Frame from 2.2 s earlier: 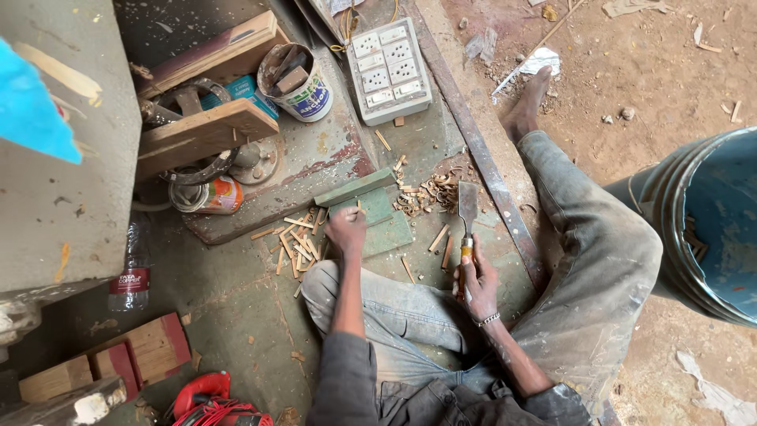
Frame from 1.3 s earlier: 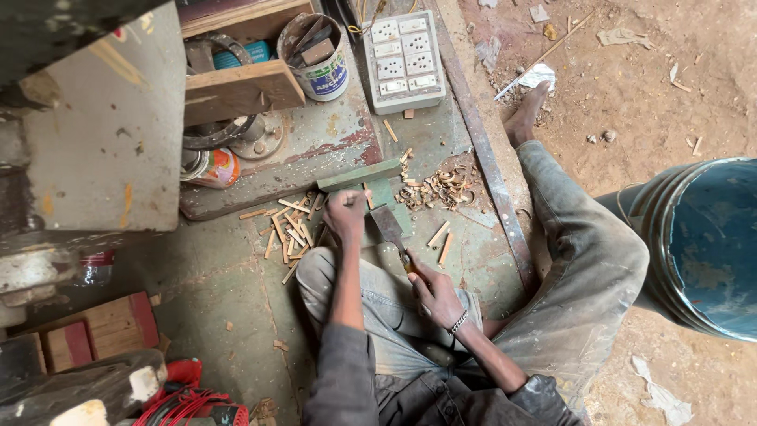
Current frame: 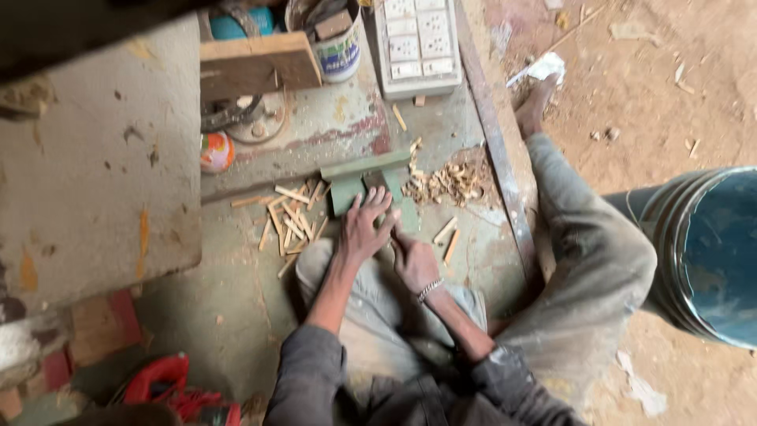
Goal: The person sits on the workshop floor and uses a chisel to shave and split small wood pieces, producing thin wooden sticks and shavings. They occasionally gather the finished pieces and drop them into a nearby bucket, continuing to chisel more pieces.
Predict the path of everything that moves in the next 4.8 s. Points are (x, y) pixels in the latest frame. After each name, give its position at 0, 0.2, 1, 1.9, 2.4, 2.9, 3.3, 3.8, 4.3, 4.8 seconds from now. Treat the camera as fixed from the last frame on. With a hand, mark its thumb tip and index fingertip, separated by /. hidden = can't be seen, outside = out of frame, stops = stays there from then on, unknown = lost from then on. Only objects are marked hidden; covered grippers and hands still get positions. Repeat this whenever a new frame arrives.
wide chisel with yellow-orange handle: (389, 219) (390, 226) (387, 234) (461, 258) (462, 241) (476, 239) stops
short thin wooden stick: (366, 181) (366, 181) (366, 181) (364, 185) (348, 217) hidden hidden hidden hidden hidden
pale thin wooden stick: (445, 230) (445, 230) (445, 230) (445, 230) (445, 230) (445, 230) (445, 230) (445, 225) (329, 192) (372, 186)
left hand: (398, 212)/(389, 192) (390, 221)/(386, 202) (391, 223)/(386, 206) (374, 190)/(361, 186) (356, 217)/(354, 207) (282, 204)/(280, 199) (330, 221)/(326, 211) (430, 229)/(427, 221) (326, 197)/(316, 193) (357, 188)/(352, 180)
right hand: (394, 243)/(391, 233) (399, 254)/(398, 232) (391, 257)/(390, 240) (462, 274)/(463, 250) (463, 258)/(466, 234) (475, 255)/(480, 234) (479, 255)/(486, 234) (481, 255)/(486, 234) (474, 255)/(481, 234) (478, 256)/(487, 234)

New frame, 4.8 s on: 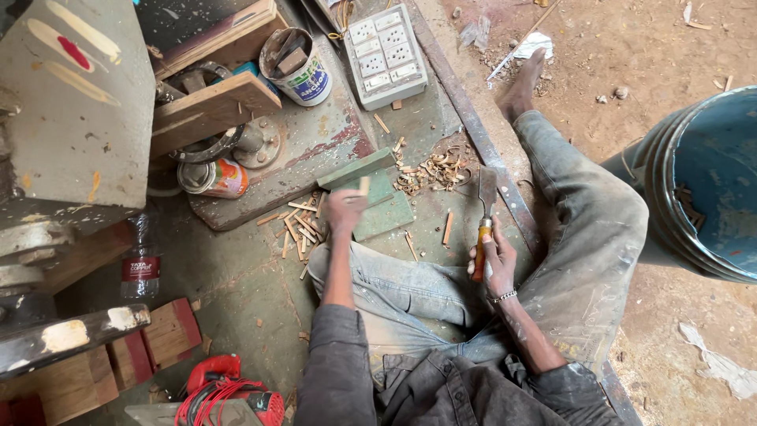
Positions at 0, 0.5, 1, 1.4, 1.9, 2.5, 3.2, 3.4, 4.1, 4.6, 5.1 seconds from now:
wide chisel with yellow-orange handle: (486, 219) (474, 223) (412, 238) (403, 231) (402, 227) (381, 210) (447, 227) (437, 231) (402, 236) (402, 226) (395, 208)
left hand: (366, 194)/(361, 188) (365, 189)/(369, 191) (367, 213)/(365, 202) (385, 236)/(388, 212) (384, 227)/(388, 205) (372, 215)/(376, 197) (367, 182)/(368, 187) (366, 184)/(367, 183) (399, 220)/(392, 207) (396, 210)/(397, 196) (388, 189)/(389, 176)
right hand: (485, 237)/(494, 215) (475, 245)/(482, 219) (425, 260)/(420, 236) (412, 250)/(409, 232) (406, 246)/(405, 233) (383, 216)/(379, 204) (451, 243)/(451, 221) (443, 248)/(442, 225) (405, 253)/(404, 240) (403, 248)/(401, 224) (396, 218)/(395, 213)

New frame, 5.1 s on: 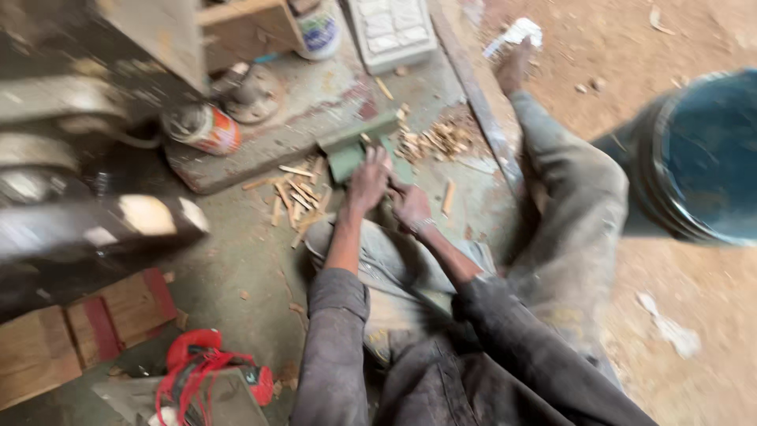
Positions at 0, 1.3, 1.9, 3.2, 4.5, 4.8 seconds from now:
wide chisel with yellow-orange handle: (389, 181) (445, 199) (397, 210) (402, 184) (418, 207) (399, 208)
pale thin wooden stick: (365, 140) (362, 157) (364, 156) (364, 156) (361, 159) (362, 151)
left hand: (386, 159)/(384, 148) (359, 160)/(358, 162) (394, 192)/(389, 179) (354, 173)/(354, 164) (358, 156)/(353, 161) (359, 163)/(358, 161)
right hand: (390, 191)/(388, 187) (448, 215)/(446, 193) (402, 225)/(398, 207) (410, 198)/(405, 181) (423, 221)/(421, 201) (407, 223)/(403, 201)

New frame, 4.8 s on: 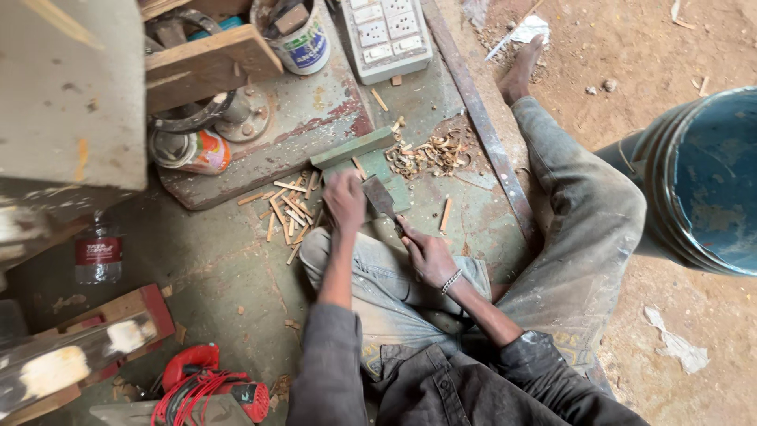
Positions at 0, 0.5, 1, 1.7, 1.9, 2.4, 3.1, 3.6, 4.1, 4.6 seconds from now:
wide chisel with yellow-orange handle: (396, 224) (395, 212) (390, 202) (398, 213) (388, 203) (388, 197) (424, 220) (429, 215) (457, 199) (488, 196)
pale thin wooden stick: (358, 167) (358, 167) (358, 167) (358, 167) (358, 167) (358, 167) (366, 178) (319, 197) hidden hidden
left hand: (357, 174)/(356, 171) (392, 197)/(383, 182) (385, 196)/(376, 175) (394, 197)/(386, 182) (387, 183)/(378, 170) (347, 184)/(342, 173) (368, 188)/(364, 180) (311, 204)/(315, 200) (316, 198)/(292, 182) (437, 218)/(431, 215)
right hand: (405, 239)/(401, 216) (402, 229)/(398, 215) (399, 219)/(394, 205) (404, 228)/(400, 214) (392, 219)/(389, 209) (396, 207)/(391, 191) (432, 238)/(428, 215) (434, 232)/(431, 209) (461, 215)/(462, 194) (489, 210)/(495, 191)

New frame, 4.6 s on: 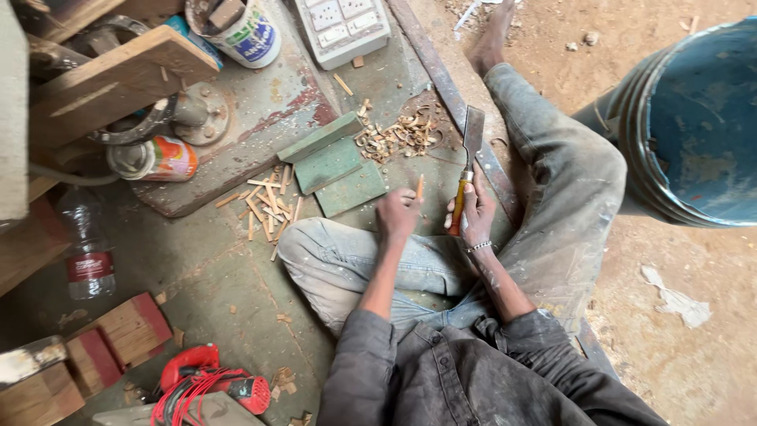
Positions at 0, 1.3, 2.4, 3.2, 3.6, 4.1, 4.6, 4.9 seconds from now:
wide chisel with yellow-orange handle: (467, 170) (372, 208) (355, 177) (348, 176) (346, 175) (347, 173) (406, 182) (429, 182)
orange-brown wooden stick: (420, 188) (319, 159) (319, 159) (319, 159) (319, 159) (319, 159) (319, 159) (328, 152)
left hand: (420, 198)/(414, 196) (357, 194)/(352, 178) (348, 148)/(344, 145) (365, 163)/(351, 161) (369, 178)/(352, 167) (364, 184)/(350, 168) (330, 162)/(328, 155) (340, 146)/(330, 143)
right hand: (469, 185)/(475, 164) (377, 225)/(377, 215) (355, 184)/(355, 176) (326, 186)/(330, 182) (330, 203)/(329, 198) (332, 175)/(331, 172) (407, 192)/(404, 173) (427, 201)/(434, 175)

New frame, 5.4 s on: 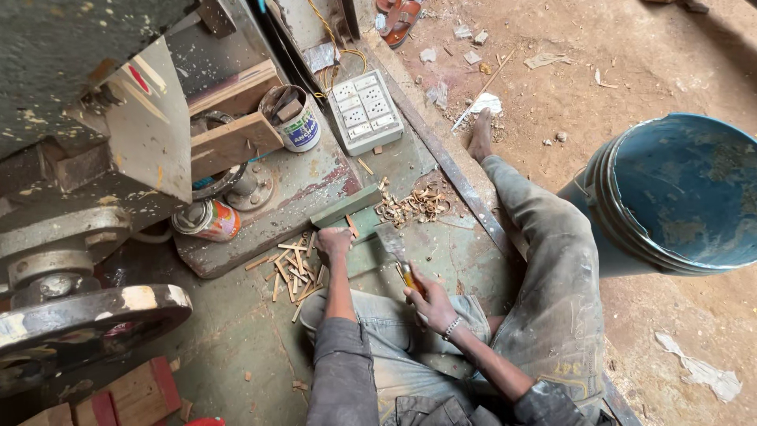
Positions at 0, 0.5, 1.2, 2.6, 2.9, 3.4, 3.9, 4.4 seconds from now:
wide chisel with yellow-orange handle: (403, 267) (385, 264) (384, 259) (426, 274) (400, 269) (389, 270) (392, 266) (393, 253)
left hand: (353, 223)/(352, 227) (386, 260)/(381, 247) (401, 253)/(377, 234) (358, 225)/(357, 232) (353, 219)/(351, 229) (387, 258)/(372, 246) (386, 253)/(372, 238) (367, 267)/(367, 255)
right hand: (406, 290)/(412, 258) (396, 284)/(394, 261) (397, 278)/(393, 272) (434, 290)/(431, 267) (409, 289)/(406, 266) (400, 293)/(395, 269) (400, 288)/(395, 266) (403, 270)/(400, 249)

